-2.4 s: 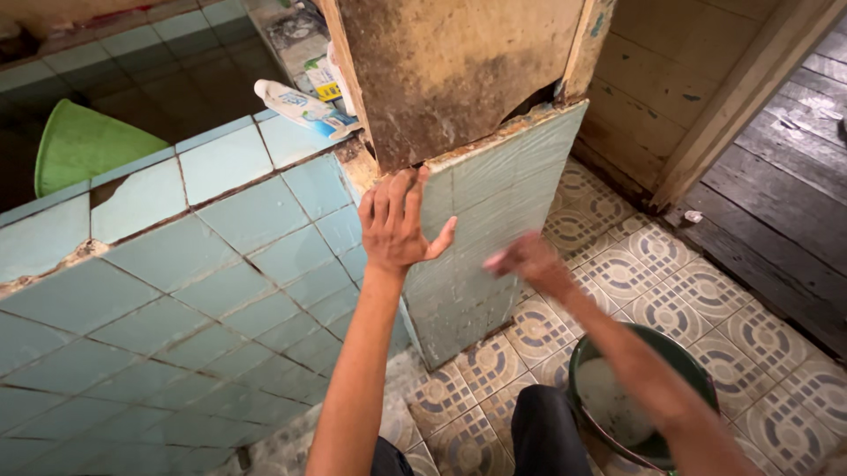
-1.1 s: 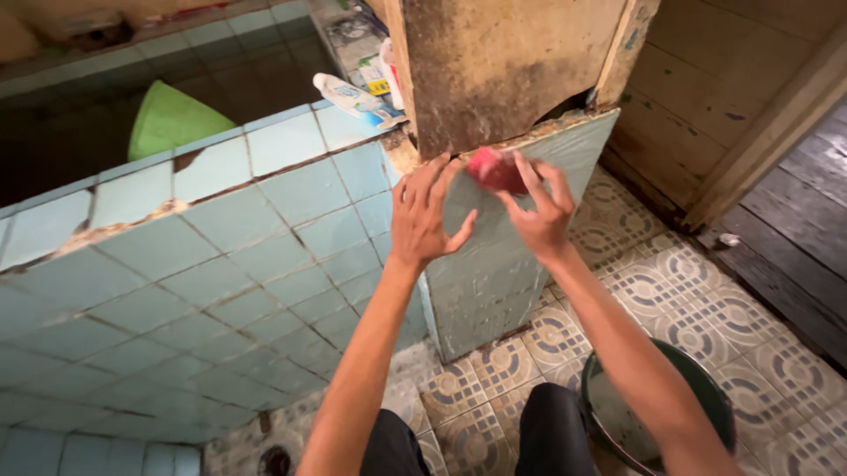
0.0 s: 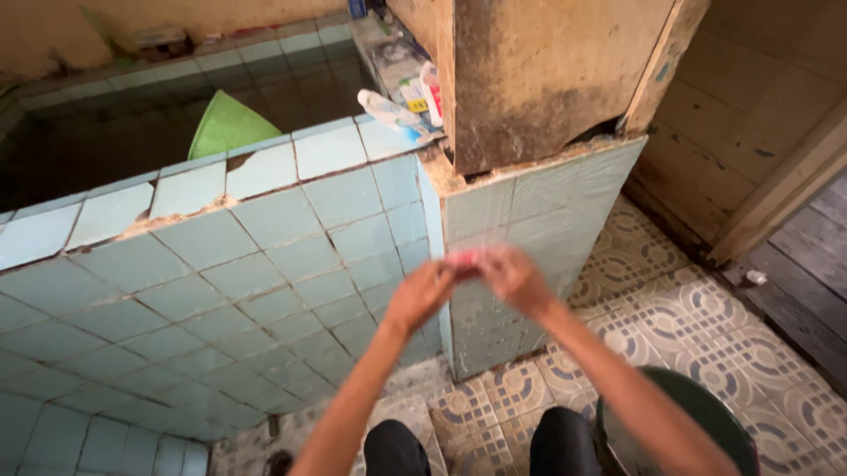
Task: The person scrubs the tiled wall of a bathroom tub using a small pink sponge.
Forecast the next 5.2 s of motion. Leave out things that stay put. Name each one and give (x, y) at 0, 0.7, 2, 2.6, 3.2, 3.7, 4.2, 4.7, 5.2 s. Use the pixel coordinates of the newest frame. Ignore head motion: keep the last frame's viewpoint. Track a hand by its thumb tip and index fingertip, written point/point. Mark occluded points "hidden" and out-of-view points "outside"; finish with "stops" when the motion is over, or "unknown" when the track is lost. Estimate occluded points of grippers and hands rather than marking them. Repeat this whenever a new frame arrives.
small pink sponge: (464, 262) (459, 235) (476, 299) (514, 216) (608, 170) (550, 186) (530, 201) (614, 179) (584, 213)
left hand: (450, 281)/(454, 266) (443, 259)/(442, 238) (464, 310)/(467, 296) (492, 233)/(496, 203) (511, 201)/(507, 165) (533, 227)/(503, 172) (537, 230)/(503, 170) (539, 235)/(504, 172) (540, 238)/(505, 172)
right hand: (483, 271)/(477, 253) (475, 248)/(471, 227) (488, 308)/(486, 290) (515, 226)/(531, 205) (586, 191)/(624, 166) (541, 206)/(574, 180) (535, 219)/(556, 190) (593, 191)/(620, 182) (565, 226)/(592, 218)

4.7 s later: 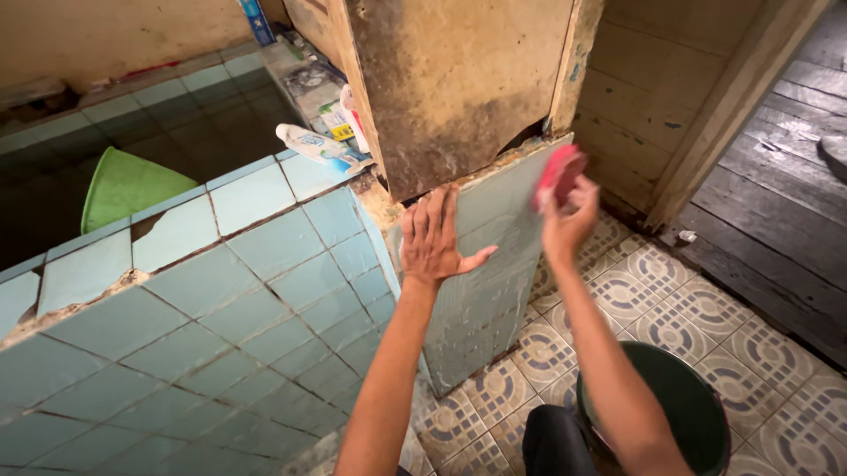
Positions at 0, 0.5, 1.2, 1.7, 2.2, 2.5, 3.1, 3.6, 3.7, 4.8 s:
small pink sponge: (560, 177) (536, 214) (514, 240) (458, 296) (508, 241) (453, 291) (468, 275) (550, 305) (562, 319) (294, 306)
left hand: (498, 247)/(451, 188) (499, 251)/(452, 188) (498, 249)/(451, 188) (497, 245)/(450, 187) (497, 247)/(449, 187) (497, 247)/(451, 188) (492, 246)/(447, 187) (523, 318)/(524, 265) (532, 344)/(551, 298) (309, 320)/(271, 296)
right hand: (542, 192)/(566, 179) (521, 230)/(545, 218) (504, 256)/(525, 241) (459, 308)/(470, 291) (494, 258)/(515, 246) (449, 299)/(462, 276) (459, 284)/(461, 267) (549, 324)/(558, 296) (557, 332)/(564, 302) (397, 232)/(408, 195)

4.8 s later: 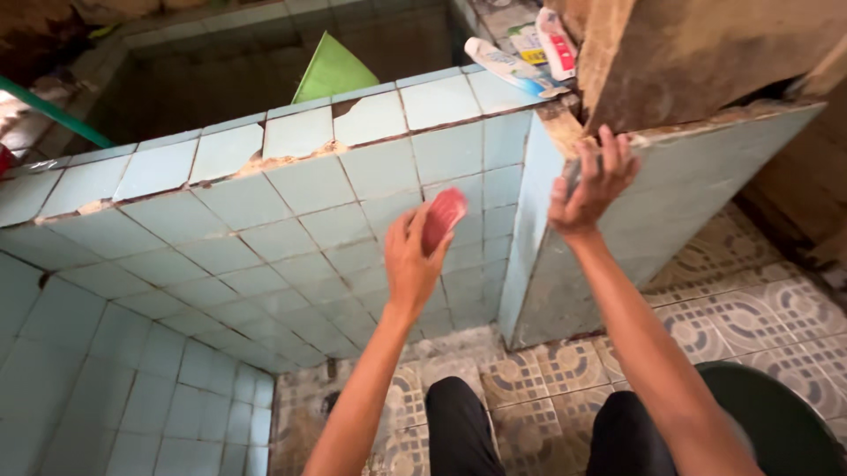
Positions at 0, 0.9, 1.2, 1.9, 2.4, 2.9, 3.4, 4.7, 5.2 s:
small pink sponge: (443, 218) (497, 117) (493, 195) (506, 173) (514, 157) (491, 224) (436, 172) (506, 227) (533, 160)
left hand: (451, 235)/(428, 203) (485, 147)/(490, 122) (471, 208)/(489, 189) (485, 191)/(500, 170) (488, 174)/(507, 155) (480, 228)/(496, 218) (420, 193)/(431, 173) (488, 242)/(501, 227) (534, 173)/(517, 148)

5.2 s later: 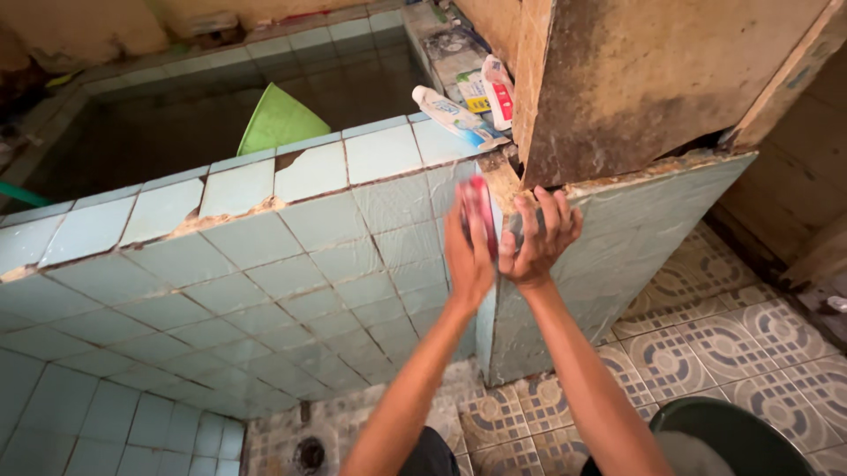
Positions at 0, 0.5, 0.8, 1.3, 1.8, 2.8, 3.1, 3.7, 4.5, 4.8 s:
small pink sponge: (478, 206) (490, 201) (480, 271) (481, 200) (481, 235) (480, 198) (487, 300) (484, 300) (486, 262) (493, 234)
left hand: (479, 221)/(463, 194) (481, 200)/(470, 178) (477, 264)/(473, 254) (475, 203)/(461, 183) (479, 236)/(467, 215) (476, 204)/(464, 184) (486, 288)/(473, 274) (481, 290)/(475, 284) (492, 278)/(467, 253) (507, 252)/(469, 229)
right hand: (509, 232)/(521, 198) (518, 228)/(524, 198) (526, 225)/(522, 197) (525, 227)/(520, 199) (528, 227)/(522, 201) (525, 226)/(522, 202) (530, 230)/(526, 203) (530, 227)/(527, 200) stops

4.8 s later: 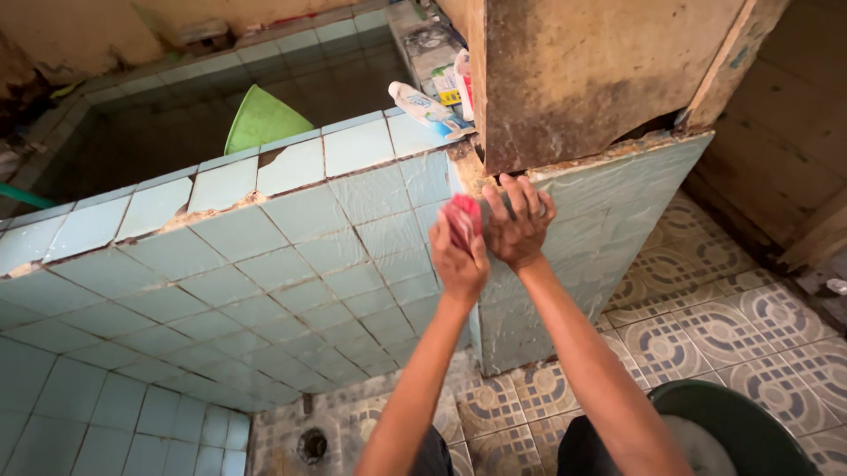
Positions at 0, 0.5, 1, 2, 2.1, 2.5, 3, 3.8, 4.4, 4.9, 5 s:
small pink sponge: (463, 219) (476, 214) (475, 291) (728, 442) (716, 442) (731, 465) outside (723, 452) (651, 341) (566, 208) (543, 206)
left hand: (478, 237)/(439, 216) (490, 229)/(458, 216) (484, 306)/(468, 281) (650, 433)/(614, 394) (642, 450)/(606, 398) outside/(629, 418) outside/(637, 436) outside/(638, 425) (623, 347)/(642, 308) (534, 242)/(551, 209) (510, 233)/(524, 199)
right hand: (492, 211)/(490, 186) (495, 219)/(494, 189) (519, 237)/(506, 203) (768, 424)/(733, 416) (741, 422)/(715, 423) (722, 441)/(730, 445) (735, 450)/(747, 454) (707, 423)/(722, 436) (643, 352)/(663, 334) (565, 231)/(569, 206) (539, 226)/(545, 199)

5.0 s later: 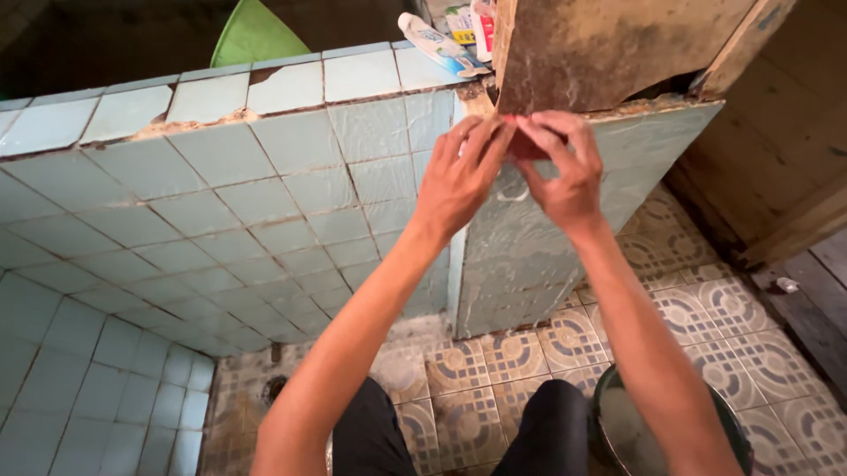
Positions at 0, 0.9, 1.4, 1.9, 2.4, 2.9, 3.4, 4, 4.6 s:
small pink sponge: (521, 139) (435, 176) (428, 242) (432, 204) (425, 205) (422, 246) (412, 159) (405, 207) (413, 263)
left hand: (486, 168)/(503, 130) (426, 203)/(426, 178) (425, 254)/(421, 237) (429, 225)/(411, 202) (434, 229)/(405, 205) (434, 260)/(408, 245) (424, 190)/(383, 153) (406, 212)/(403, 202) (416, 262)/(404, 242)
right hand: (516, 160)/(525, 129) (440, 193)/(442, 175) (434, 246)/(427, 235) (498, 119)/(516, 72) (491, 138)/(505, 122) (492, 138)/(504, 122) (495, 135)/(506, 118) stops

